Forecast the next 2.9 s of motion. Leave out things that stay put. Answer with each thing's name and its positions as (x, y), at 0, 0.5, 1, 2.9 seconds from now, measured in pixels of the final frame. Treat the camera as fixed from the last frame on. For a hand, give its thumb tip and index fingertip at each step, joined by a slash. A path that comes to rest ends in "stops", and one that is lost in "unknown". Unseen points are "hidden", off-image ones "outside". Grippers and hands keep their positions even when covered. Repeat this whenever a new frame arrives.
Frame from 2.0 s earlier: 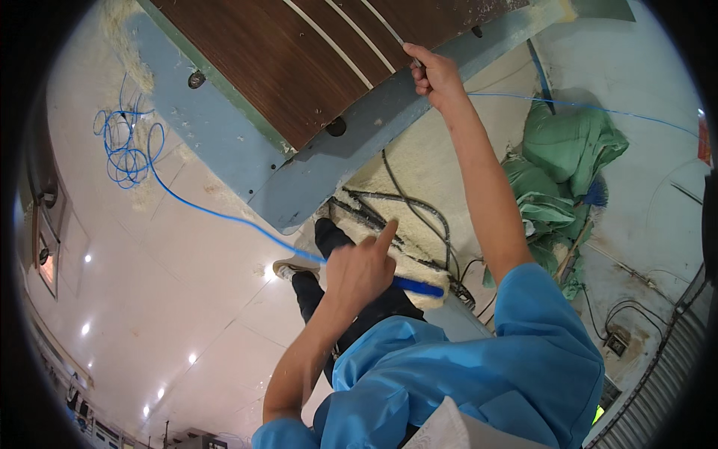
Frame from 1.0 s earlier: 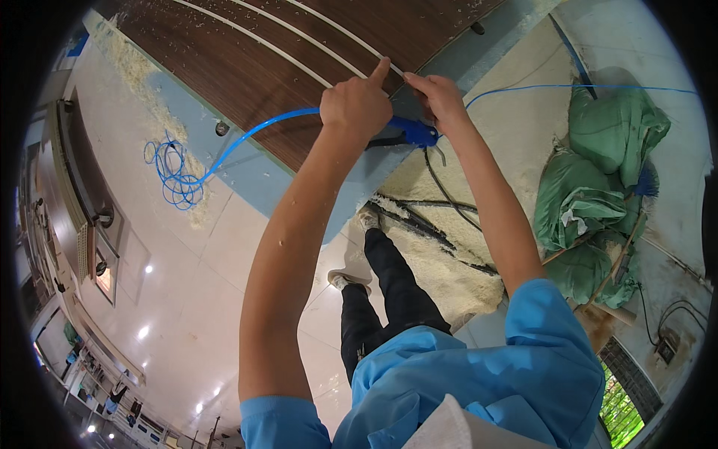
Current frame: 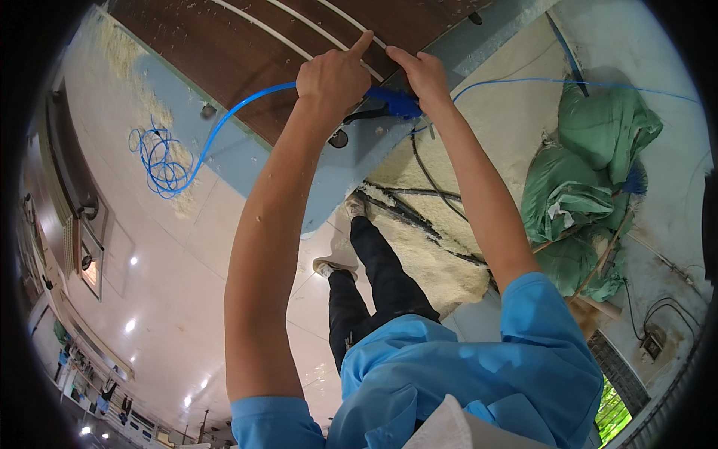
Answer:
blue air blow gun: (395, 102) (406, 306) (375, 303) (277, 336)
thin metal strip: (379, 43) (387, 39) (392, 37) (420, 366)
long blue air hose: (171, 172) (165, 188) (164, 191) (169, 301)
left hand: (355, 73)/(368, 33) (376, 282)/(375, 256) (352, 303)/(350, 302) (280, 349)/(269, 339)
right hand: (387, 48)/(400, 67) (394, 46)/(404, 58) (398, 43)/(410, 55) (408, 369)/(408, 366)

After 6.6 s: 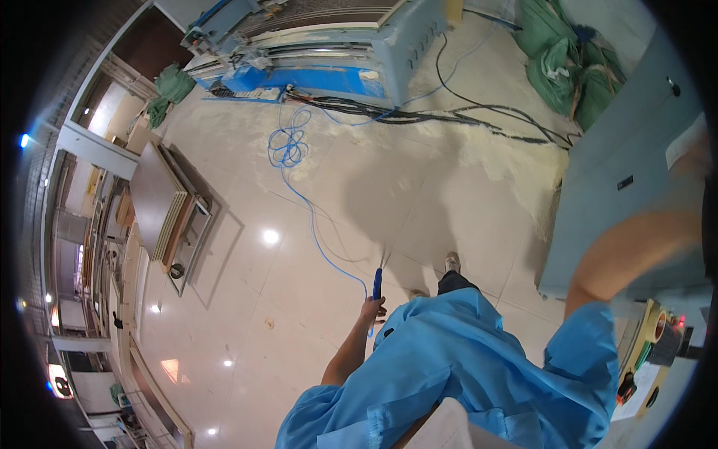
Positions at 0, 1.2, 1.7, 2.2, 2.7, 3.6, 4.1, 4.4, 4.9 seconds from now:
blue air blow gun: (378, 282) (407, 269) (404, 279) (414, 269) (411, 271) (414, 212) (389, 165) (382, 166) (387, 74)
thin metal strip: hidden hidden (494, 254) (499, 253) (499, 245) (504, 226) (484, 152) (465, 130) (443, 98)
long blue air hose: (288, 152) (299, 136) (302, 134) (303, 135) (309, 130) (312, 114) (306, 101) (304, 99) (322, 63)
left hand: (386, 298)/(380, 299) (411, 282)/(397, 280) (406, 292)/(392, 290) (415, 281)/(401, 278) (415, 282)/(399, 283) (420, 219)/(408, 228) (396, 169)/(389, 181) (391, 170)/(383, 181) (388, 79)/(392, 83)
right hand: (684, 118)/(661, 93) (500, 227)/(499, 237) (494, 255)/(492, 260) (499, 257)/(495, 260) (500, 250)/(496, 248) (507, 232)/(502, 228) (487, 157)/(487, 160) (467, 132)/(466, 136) (446, 100)/(445, 104)

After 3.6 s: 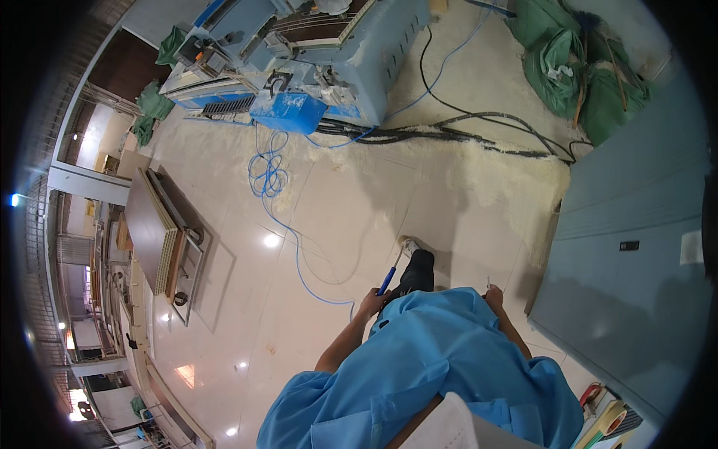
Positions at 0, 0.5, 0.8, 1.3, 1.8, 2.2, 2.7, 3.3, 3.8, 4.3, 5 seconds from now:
blue air blow gun: (387, 280) (359, 226) (352, 227) (351, 113) (327, 42) (326, 49) (334, 49) (338, 53) stops
thin metal strip: (488, 282) (469, 202) (447, 176) (422, 130) (432, 127) (405, 62) (375, 33) (369, 34) (368, 34) stops
long blue air hose: (268, 180) (263, 158) (263, 151) (273, 110) (285, 81) (282, 85) (295, 67) (301, 61) stops
left hand: (391, 291)/(382, 293) (365, 234)/(361, 244) (360, 235)/(354, 243) (351, 121)/(356, 125) (325, 43)/(333, 56) (322, 51)/(331, 64) (335, 51)/(331, 62) (338, 54)/(336, 65) (340, 52)/(338, 64) stops
right hand: (489, 289)/(486, 282) (472, 209)/(472, 211) (449, 180)/(448, 183) (425, 134)/(425, 138) (435, 129)/(434, 133) (407, 62)/(406, 67) (380, 34)/(380, 38) (375, 34)/(376, 37) (373, 34)/(375, 37) stops

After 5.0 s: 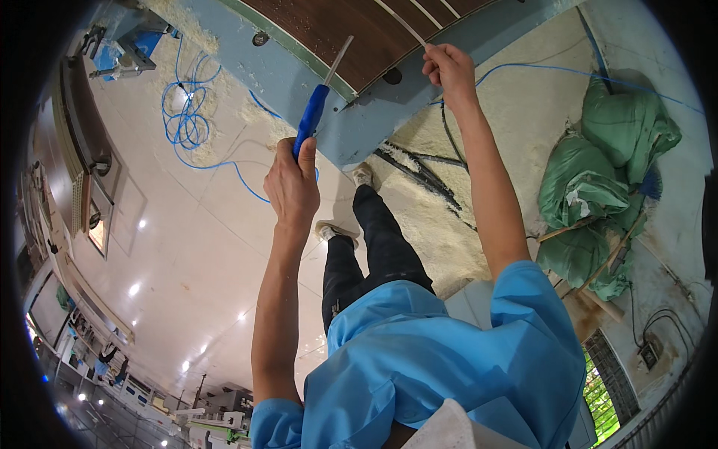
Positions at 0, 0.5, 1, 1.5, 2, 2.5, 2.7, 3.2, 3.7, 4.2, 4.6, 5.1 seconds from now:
blue air blow gun: (313, 110) (310, 111) (315, 113) (332, 119) (333, 121) (335, 112) (350, 92) (350, 90) (365, 95) (367, 94) (359, 93) (371, 95)
thin metal strip: (412, 31) (409, 28) (401, 20) (409, 17) (420, 17) (424, 30) (424, 32) (435, 48) (452, 46) (432, 26) (425, 15) (463, 25)
long blue air hose: (187, 126) (185, 128) (182, 131) (175, 141) (167, 140) (152, 138) (157, 129) (180, 104) (200, 94) (203, 91) (197, 96) (203, 97)
left hand: (310, 138)/(300, 149) (308, 139)/(299, 151) (312, 141)/(301, 150) (325, 146)/(313, 148) (326, 147)/(313, 148) (324, 136)/(309, 138) (337, 118)/(321, 123) (343, 112)/(327, 120) (359, 117)/(341, 125) (360, 115)/(342, 124) (354, 116)/(337, 125) (366, 119)/(347, 126)
right hand: (427, 45)/(426, 58) (422, 36)/(423, 49) (417, 29)/(420, 47) (424, 25)/(430, 47) (429, 27)/(437, 44) (434, 26)/(436, 47) (433, 31)/(438, 47) (455, 61)/(455, 69) (469, 60)/(471, 71) (450, 40)/(454, 52) (441, 28)/(450, 43) (478, 36)/(480, 50)

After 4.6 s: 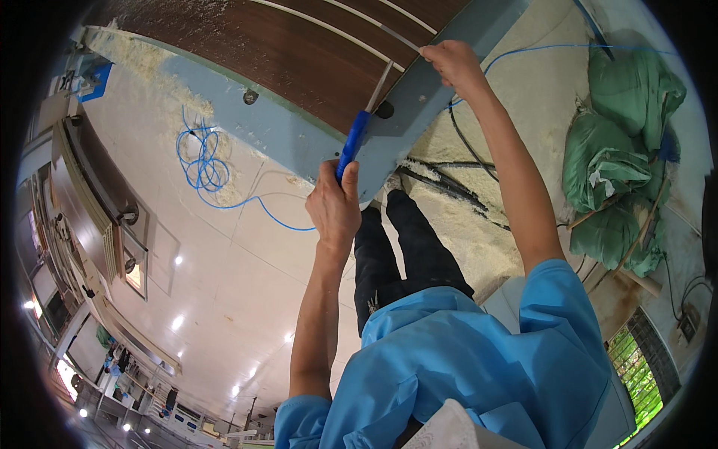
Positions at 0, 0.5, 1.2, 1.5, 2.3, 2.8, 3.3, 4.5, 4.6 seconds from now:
blue air blow gun: (355, 137) (365, 137) (364, 144) (340, 184) (291, 301) (281, 274) (294, 210) (147, 54) (144, 52)
thin metal strip: (402, 38) (441, 40) (421, 23) (442, 38) hidden hidden hidden (117, 286) (114, 285)
long blue air hose: (206, 169) (211, 172) (209, 176) (183, 205) (172, 290) (164, 295) (158, 258) (116, 203) (115, 201)
left hand: (353, 162)/(341, 170) (364, 164)/(350, 170) (361, 170)/(349, 177) (339, 214)/(329, 214) (284, 318)/(294, 298) (263, 300)/(284, 289) (253, 281)/(267, 274) (118, 282)/(129, 284) (116, 280)/(127, 283)
right hand: (421, 48)/(434, 61) (458, 49)/(464, 62) (429, 26)/(437, 37) (461, 46)/(468, 62) (322, 298)/(327, 296) (280, 288)/(280, 274) (301, 202)/(279, 214) (151, 44)/(145, 59) (148, 43)/(142, 59)

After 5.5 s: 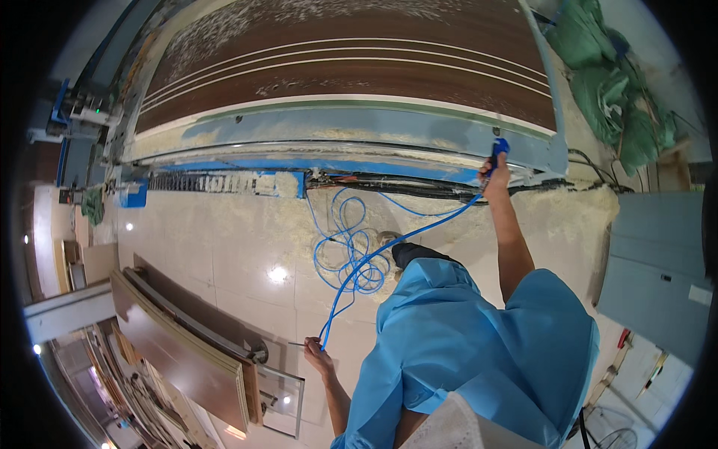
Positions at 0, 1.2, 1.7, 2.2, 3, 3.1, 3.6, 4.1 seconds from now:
blue air blow gun: (498, 150) (509, 57) (391, 27) (428, 63) (495, 176) (467, 167) (356, 184) (312, 288)
thin metal strip: (297, 343) (333, 251) (319, 275) (326, 286) (324, 348) (325, 369) (313, 428) (235, 438)
long blue air hose: (355, 264) (371, 201) (344, 201) (336, 237) (349, 309) (351, 314) (333, 343) (287, 374)
left hand: (307, 338)/(321, 341) (348, 245)/(360, 252) (330, 265)/(343, 273) (337, 283)/(346, 287) (335, 347)/(345, 349) (335, 365)/(346, 365) (316, 420)/(328, 415) (235, 430)/(243, 424)
right hand: (502, 150)/(487, 158) (513, 55)/(501, 54) (395, 23)/(392, 34) (434, 60)/(445, 76) (500, 169)/(501, 189) (471, 160)/(473, 179) (353, 178)/(363, 196) (313, 282)/(321, 296)

